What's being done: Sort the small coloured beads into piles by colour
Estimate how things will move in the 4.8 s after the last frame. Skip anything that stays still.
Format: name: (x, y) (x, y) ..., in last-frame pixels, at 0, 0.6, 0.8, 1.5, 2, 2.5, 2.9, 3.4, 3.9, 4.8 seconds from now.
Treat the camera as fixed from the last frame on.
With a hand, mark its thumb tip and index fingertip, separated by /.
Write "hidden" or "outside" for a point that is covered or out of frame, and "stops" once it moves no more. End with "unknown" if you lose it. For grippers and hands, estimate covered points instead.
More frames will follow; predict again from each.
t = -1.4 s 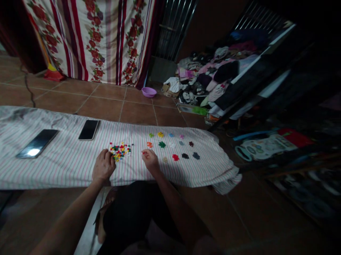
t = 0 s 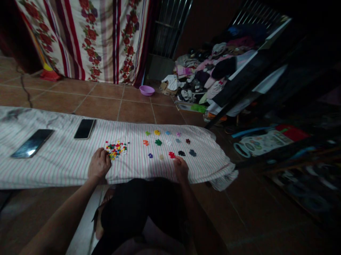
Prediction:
small red bead: hidden hidden hidden hidden hidden hidden (109, 148) (116, 148) (146, 151) (162, 154)
right hand: (176, 160)/(174, 157) (135, 152)/(132, 151) (121, 150)/(118, 149) (122, 144)/(118, 144) (112, 151)/(112, 152) (112, 151)/(112, 151) (111, 150)/(110, 150) (117, 150)/(116, 148) (147, 153)/(145, 150) (163, 157)/(160, 154)

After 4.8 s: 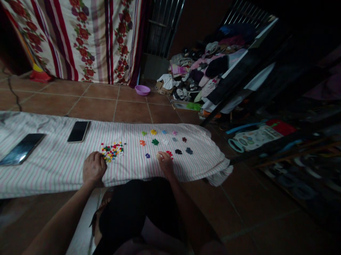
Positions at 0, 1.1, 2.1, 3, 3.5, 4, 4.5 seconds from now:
small beige bead: hidden (109, 160) (122, 157) (159, 158) hidden hidden hidden
right hand: (160, 157)/(157, 154) (112, 164)/(108, 161) (122, 159)/(121, 158) (162, 160)/(160, 158) stops

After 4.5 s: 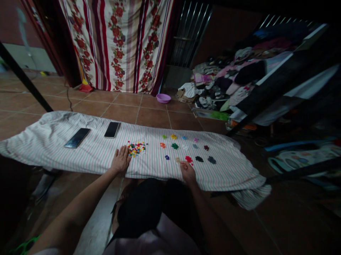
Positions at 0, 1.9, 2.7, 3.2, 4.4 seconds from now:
right hand: (182, 165)/(180, 164) (182, 164)/(182, 165) (146, 147)/(145, 147) (139, 147)/(139, 147) (139, 145)/(139, 145)

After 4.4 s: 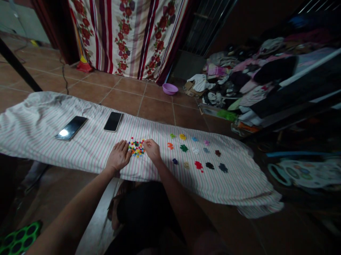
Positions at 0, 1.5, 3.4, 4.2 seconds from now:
small red bead: (144, 143) (203, 169) (203, 170) hidden
right hand: (144, 143)/(143, 144) (206, 173)/(203, 168) (206, 174)/(203, 169) (156, 155)/(152, 152)

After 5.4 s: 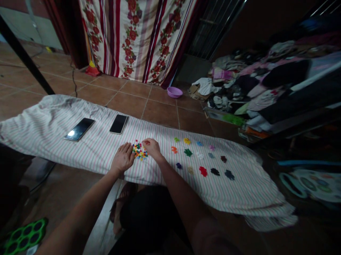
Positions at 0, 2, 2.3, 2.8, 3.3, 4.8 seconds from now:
small grey bead: (143, 142) (235, 182) (234, 181) hidden hidden hidden
left hand: (134, 154)/(133, 147) (131, 159)/(132, 159) (131, 159)/(131, 159) (132, 156)/(133, 151) (132, 154)/(133, 148) (131, 153)/(132, 149)
right hand: (143, 144)/(142, 144) (238, 186)/(235, 182) (237, 187)/(233, 181) (240, 188)/(238, 187) unknown

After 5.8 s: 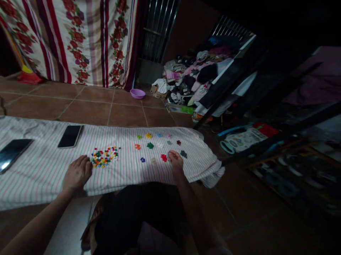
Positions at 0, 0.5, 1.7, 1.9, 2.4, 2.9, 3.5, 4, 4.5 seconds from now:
small grey bead: (169, 154) (188, 158) hidden hidden hidden hidden hidden hidden hidden
small light blue bead: hidden hidden hidden hidden hidden (100, 164) (105, 163) (140, 150) (164, 141)
left hand: (90, 166)/(91, 165) (91, 167)/(91, 166) (90, 163)/(91, 159) stops
right hand: (169, 153)/(169, 152) (189, 158)/(188, 158) (189, 157)/(188, 154) (175, 152)/(174, 150) (108, 165)/(104, 162) (101, 167)/(97, 164) (104, 164)/(103, 162) unknown

